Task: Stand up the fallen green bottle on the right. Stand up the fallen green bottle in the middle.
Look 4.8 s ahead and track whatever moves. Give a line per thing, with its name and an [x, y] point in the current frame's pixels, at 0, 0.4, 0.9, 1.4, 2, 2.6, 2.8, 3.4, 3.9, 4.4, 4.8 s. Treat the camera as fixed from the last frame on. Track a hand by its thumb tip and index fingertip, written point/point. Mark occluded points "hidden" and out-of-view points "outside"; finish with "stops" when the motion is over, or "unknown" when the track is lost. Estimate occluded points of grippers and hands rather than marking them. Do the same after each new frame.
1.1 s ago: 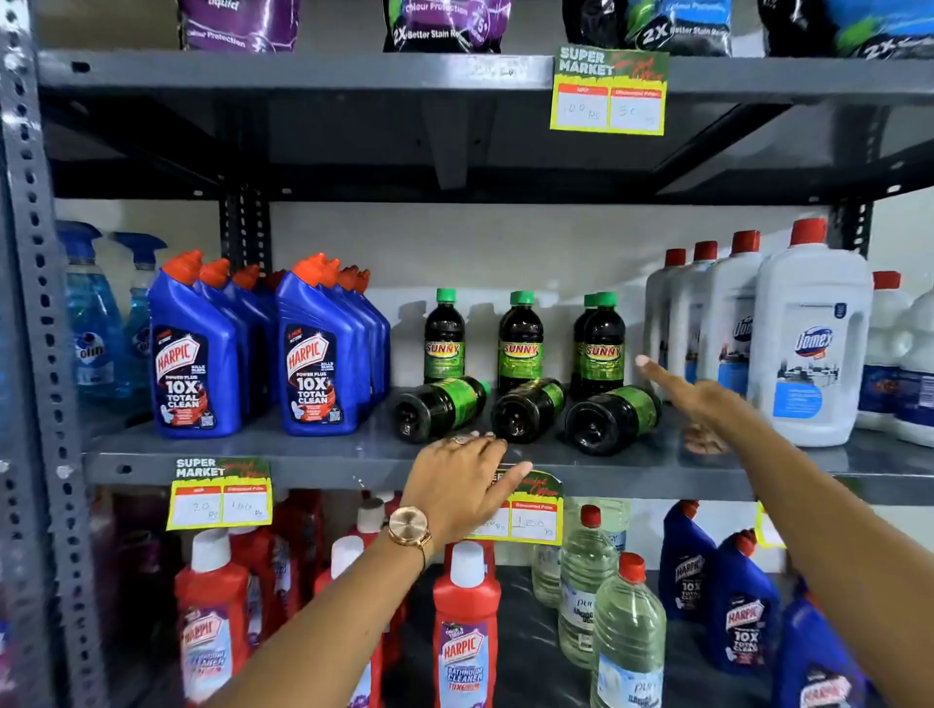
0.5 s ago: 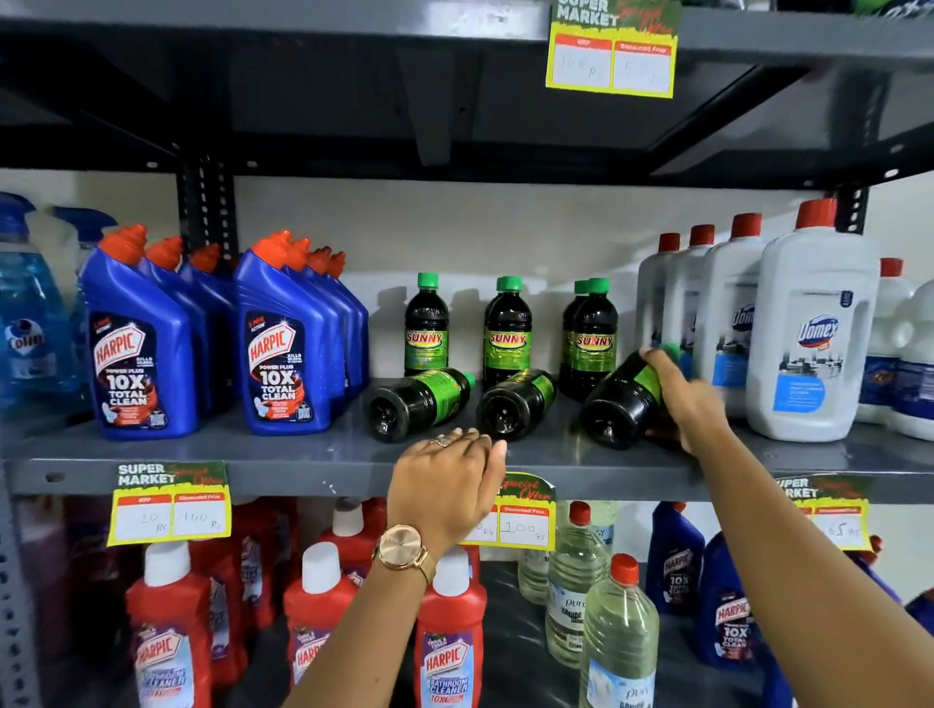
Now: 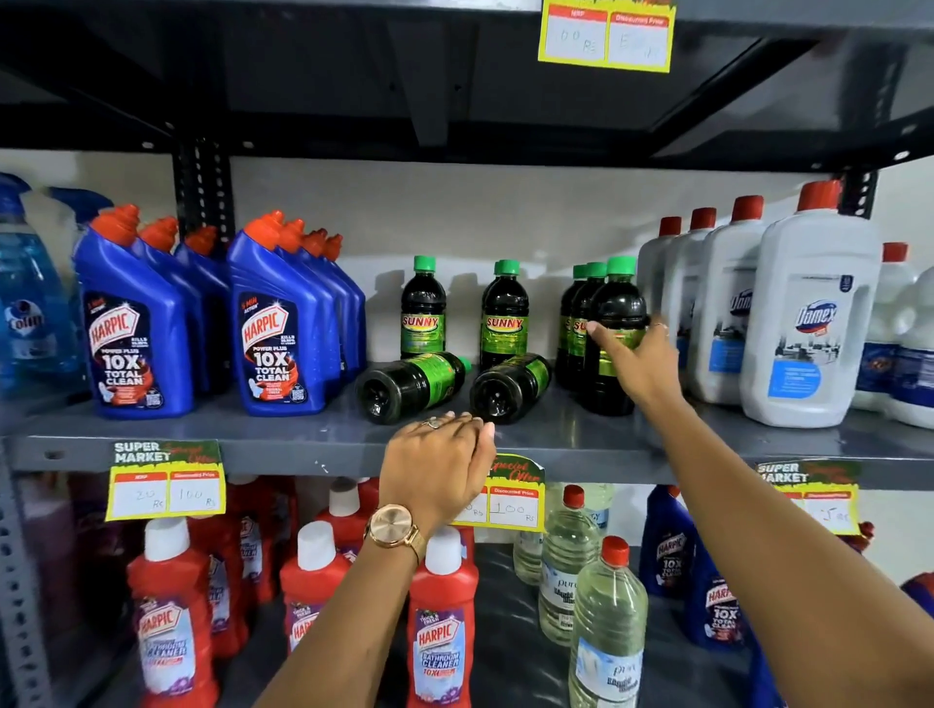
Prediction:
dark Sunny bottle with green cap: [511, 387] [511, 387] [511, 387] [511, 387] [512, 389] [512, 334] [526, 333] [517, 334] stops
left hand: [482, 422]/[472, 438] [484, 422]/[472, 447] [484, 425]/[476, 445] [487, 426]/[479, 449] [496, 436]/[476, 428] [492, 431]/[475, 432] [491, 430]/[478, 433] [494, 430]/[477, 432] [497, 432]/[477, 432] [469, 451]/[463, 421] [358, 416]/[341, 426]
right hand: [587, 328]/[627, 331] [571, 366]/[620, 355] [581, 375]/[615, 358] [573, 372]/[649, 351] [488, 350]/[523, 393] [483, 347]/[540, 337] [500, 372]/[529, 359] [481, 376]/[537, 352] [483, 383]/[535, 357] [501, 375]/[546, 366] [390, 340]/[430, 385]

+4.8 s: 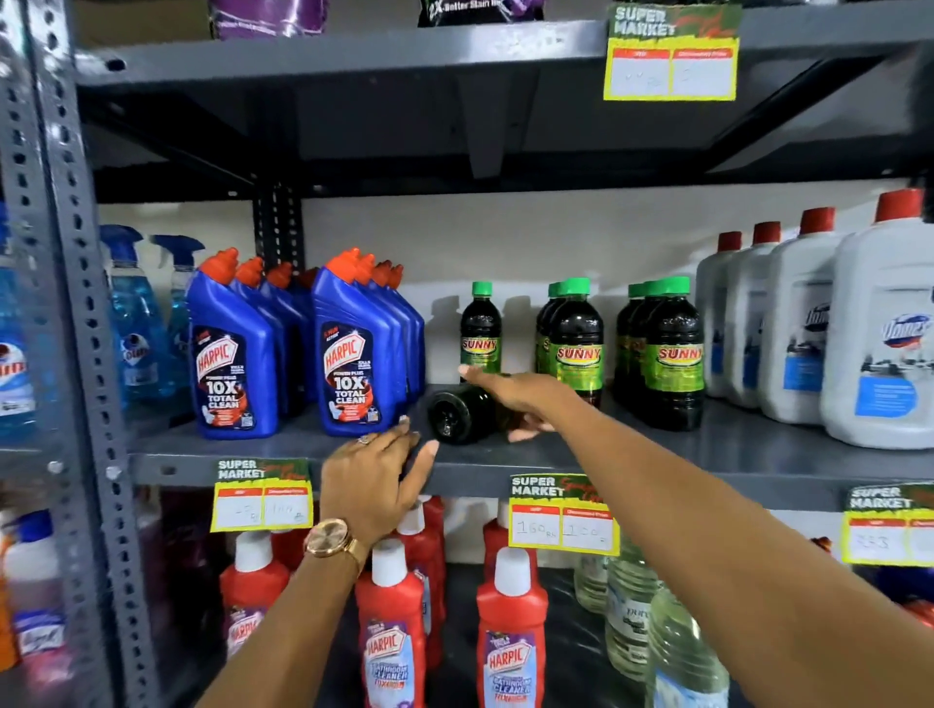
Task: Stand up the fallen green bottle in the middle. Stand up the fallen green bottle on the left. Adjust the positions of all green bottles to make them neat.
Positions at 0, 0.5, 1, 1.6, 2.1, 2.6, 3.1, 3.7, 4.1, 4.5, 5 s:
dark Sunny bottle with green cap: [470, 410] [485, 394] [487, 356] stops
left hand: [434, 436]/[413, 446] [414, 440]/[408, 450] [409, 440]/[409, 446] [410, 440]/[409, 448] [409, 439]/[410, 452] [483, 416]/[448, 402] [508, 419]/[470, 394] [506, 418]/[465, 391] [503, 415]/[457, 389] [504, 415]/[453, 389] [550, 420]/[556, 427]
right hand: [457, 364]/[493, 407] [476, 362]/[496, 392] [466, 391]/[493, 370] [448, 403]/[493, 376] [456, 409]/[502, 377] [559, 418]/[599, 418] [556, 416]/[583, 395] [550, 418]/[586, 400] [556, 418]/[588, 400] [555, 420]/[588, 399] [665, 415]/[702, 410]

